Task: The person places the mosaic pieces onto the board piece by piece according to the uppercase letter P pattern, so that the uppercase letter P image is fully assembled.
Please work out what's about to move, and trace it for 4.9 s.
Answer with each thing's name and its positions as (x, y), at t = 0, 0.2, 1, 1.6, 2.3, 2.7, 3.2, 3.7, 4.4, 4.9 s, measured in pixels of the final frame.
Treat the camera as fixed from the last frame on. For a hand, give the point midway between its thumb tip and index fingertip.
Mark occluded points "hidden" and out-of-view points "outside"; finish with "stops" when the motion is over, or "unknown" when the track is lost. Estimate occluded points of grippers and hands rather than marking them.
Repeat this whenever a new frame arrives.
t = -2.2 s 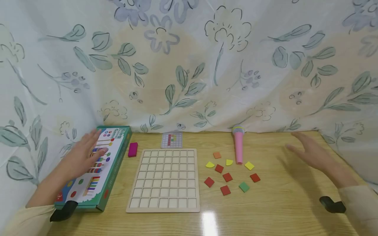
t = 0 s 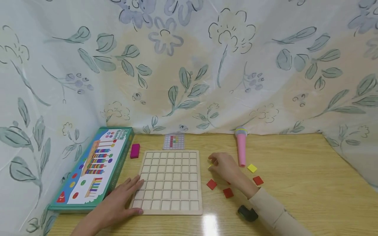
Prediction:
yellow quarter-circle mosaic piece: hidden hidden (209, 161) (189, 158) (177, 160) stops
orange square mosaic piece: (219, 157) (219, 157) (219, 157) (219, 157) (219, 157) (219, 157) (219, 157) (218, 157) (217, 157) (196, 156)
right hand: (210, 165) (210, 165) (207, 161) (188, 154) (175, 155) (175, 158) (181, 156) (214, 154) (214, 155) (192, 154)

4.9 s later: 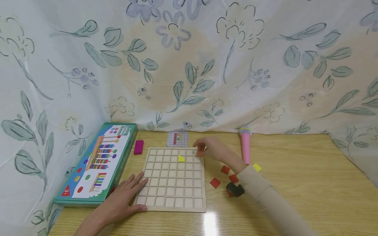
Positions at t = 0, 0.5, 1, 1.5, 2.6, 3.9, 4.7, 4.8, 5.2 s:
orange square mosaic piece: (200, 153) (177, 155) (174, 158) stops
red square mosaic piece: (225, 169) (225, 169) (225, 169) (225, 169) (225, 169) (224, 168) (223, 168) (222, 168) (211, 160)
right hand: (196, 152) (175, 153) (171, 155) (175, 154) (233, 160) (223, 169) (222, 168) (221, 167) (208, 158)

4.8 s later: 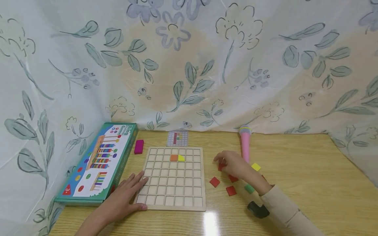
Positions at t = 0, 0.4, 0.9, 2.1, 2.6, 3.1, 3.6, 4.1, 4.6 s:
red square mosaic piece: (221, 167) (210, 160) (181, 157) (165, 158) stops
red square mosaic piece: (214, 182) (214, 182) (214, 182) (214, 182) (214, 182) (214, 182) (215, 182) (207, 172) (184, 166)
right hand: (220, 166) (208, 157) (179, 154) (165, 157) (182, 152) (213, 164) (213, 182) (206, 170) (182, 164)

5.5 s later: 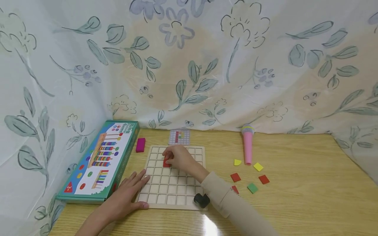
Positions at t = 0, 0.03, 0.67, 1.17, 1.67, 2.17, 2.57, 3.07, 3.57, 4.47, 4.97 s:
red square mosaic piece: (236, 177) (236, 177) (236, 177) (236, 177) (236, 177) (235, 177) (223, 175) (198, 171) (174, 171) (166, 171) (166, 172)
right hand: (165, 160) (165, 160) (167, 160) (202, 162) (233, 175) (235, 176) (223, 172) (197, 169) (173, 169) (164, 169) (165, 170)

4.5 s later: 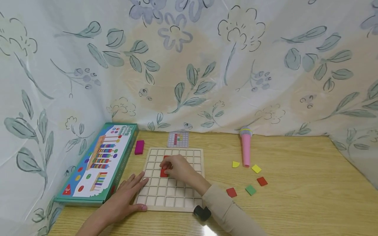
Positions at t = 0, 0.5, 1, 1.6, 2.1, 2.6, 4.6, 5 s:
red square mosaic piece: (232, 192) (232, 192) (232, 192) (230, 192) (231, 192) (226, 191) (162, 182) (163, 182)
right hand: (163, 171) (163, 172) (195, 173) (225, 190) (227, 193) (222, 188) (160, 179) (176, 174)

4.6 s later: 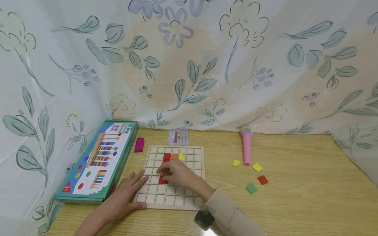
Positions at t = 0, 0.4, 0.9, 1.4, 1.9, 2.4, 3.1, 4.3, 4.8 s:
red square mosaic piece: (263, 180) (263, 180) (263, 180) (262, 180) (263, 183) (244, 175) (204, 174) (161, 189) (161, 189)
right hand: (160, 177) (176, 173) (226, 165) (258, 177) (261, 181) (241, 171) (201, 172) (157, 186) (161, 185)

